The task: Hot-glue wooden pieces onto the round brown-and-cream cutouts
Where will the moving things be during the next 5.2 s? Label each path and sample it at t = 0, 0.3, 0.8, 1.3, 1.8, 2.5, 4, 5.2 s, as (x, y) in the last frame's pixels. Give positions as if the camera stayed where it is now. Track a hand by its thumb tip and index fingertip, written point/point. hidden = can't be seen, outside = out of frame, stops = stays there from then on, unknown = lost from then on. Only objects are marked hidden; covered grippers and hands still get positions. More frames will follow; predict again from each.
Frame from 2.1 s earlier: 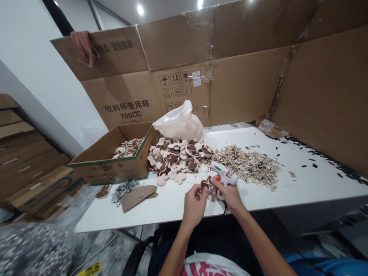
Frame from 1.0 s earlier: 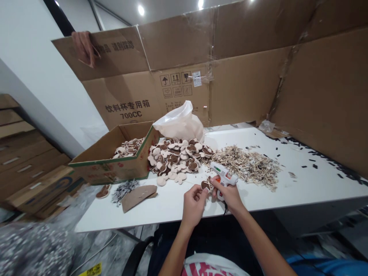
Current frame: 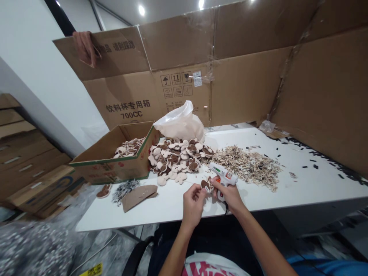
left hand: (206, 188)/(206, 195) (206, 187)/(206, 193) (205, 186)/(205, 196) (205, 186)/(204, 196) (198, 186)/(200, 185) (193, 183)/(195, 188) (201, 185)/(200, 184) (202, 187)/(200, 183)

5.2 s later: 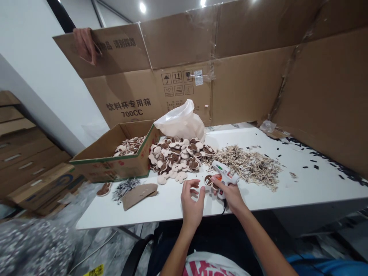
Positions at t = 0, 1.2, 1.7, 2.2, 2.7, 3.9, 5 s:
left hand: (203, 186)/(200, 182) (203, 188)/(204, 188) (204, 189)/(207, 189) stops

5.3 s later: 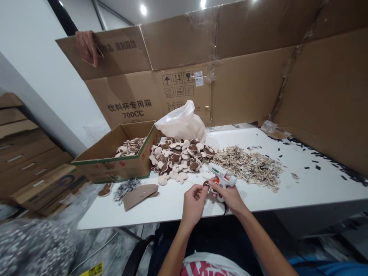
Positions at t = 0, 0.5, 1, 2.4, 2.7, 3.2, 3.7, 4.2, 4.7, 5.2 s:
brown-and-cream bunny cutout: (208, 186) (208, 186) (207, 186) (209, 186) (207, 187) (192, 180) (93, 149) hidden hidden hidden
left hand: (208, 187)/(208, 194) (206, 187)/(208, 193) (207, 187)/(208, 194) (207, 187)/(205, 192) (208, 187)/(207, 191) (193, 182)/(194, 187) (105, 155)/(100, 151) (187, 183)/(188, 183) (206, 199)/(209, 201) (147, 180)/(148, 185)
right hand: (210, 182)/(211, 181) (210, 182)/(211, 181) (210, 183)/(210, 181) (211, 181)/(212, 181) (210, 182)/(211, 182) (215, 176)/(213, 179) (214, 176)/(213, 180) (218, 173)/(216, 178) stops

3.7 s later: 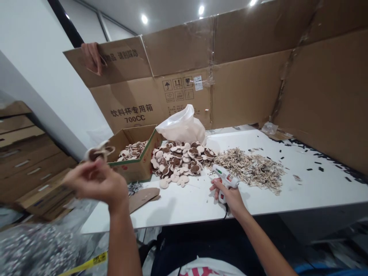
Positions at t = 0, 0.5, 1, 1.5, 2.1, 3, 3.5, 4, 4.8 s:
white hot glue gun: (226, 179) (230, 178) (230, 178) (229, 179) (231, 179) (235, 178) stops
brown-and-cream bunny cutout: hidden hidden hidden hidden hidden (182, 178) (182, 179) (197, 191) (196, 190)
left hand: (109, 160)/(105, 156) (188, 186)/(189, 187) (208, 202)/(210, 205) (149, 184)/(150, 189) (131, 181)/(131, 180) (184, 184)/(184, 181) (179, 173)/(181, 177) (196, 183)/(196, 181) (185, 185)/(183, 184)
right hand: (215, 180)/(214, 183) (219, 176)/(217, 181) (219, 177)/(218, 181) (219, 177)/(218, 181) (221, 177)/(220, 181) stops

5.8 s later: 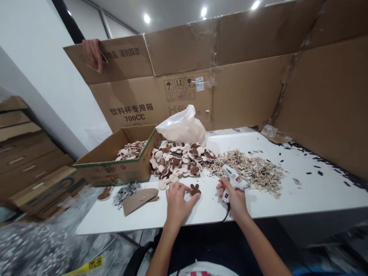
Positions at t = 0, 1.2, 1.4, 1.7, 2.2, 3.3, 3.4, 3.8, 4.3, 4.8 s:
white hot glue gun: (233, 180) (222, 186) (219, 190) (217, 190) (217, 190) (216, 189) (216, 189) (217, 189) (240, 182) (246, 182)
brown-and-cream bunny cutout: (195, 190) (193, 183) (193, 182) (192, 182) (192, 182) (192, 182) (192, 182) (192, 182) (208, 193) (210, 192)
left hand: (196, 193)/(191, 193) (194, 184)/(190, 183) (194, 185)/(189, 183) (194, 185)/(189, 183) (194, 185)/(190, 183) (193, 185)/(189, 184) (193, 185)/(189, 184) (193, 185)/(189, 183) (208, 195)/(206, 193) (216, 169)/(217, 168)
right hand: (223, 177)/(221, 182) (213, 190)/(209, 198) (210, 193)/(208, 205) (209, 195)/(210, 209) (210, 197)/(212, 209) (209, 197)/(212, 210) (209, 196)/(212, 210) (209, 195)/(209, 204) (230, 181)/(227, 181) (237, 178)/(233, 181)

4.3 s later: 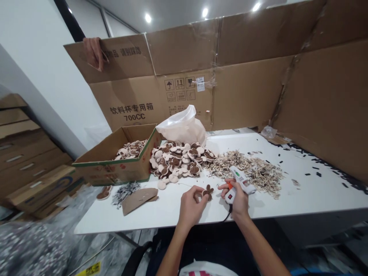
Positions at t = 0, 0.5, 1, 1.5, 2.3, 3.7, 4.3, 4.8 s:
small pale wooden piece: hidden hidden hidden (217, 171) (222, 178) (222, 179) (220, 180) (217, 179)
left hand: (208, 195)/(206, 193) (216, 169)/(217, 168) (223, 166)/(224, 167) (219, 170)/(220, 174) (222, 177)/(223, 181) (223, 177)/(222, 178) (219, 175)/(219, 177) (221, 178)/(222, 181)
right hand: (230, 181)/(227, 182) (236, 179)/(233, 182) (237, 177)/(232, 181) (229, 175)/(227, 177) (225, 176)/(224, 182) stops

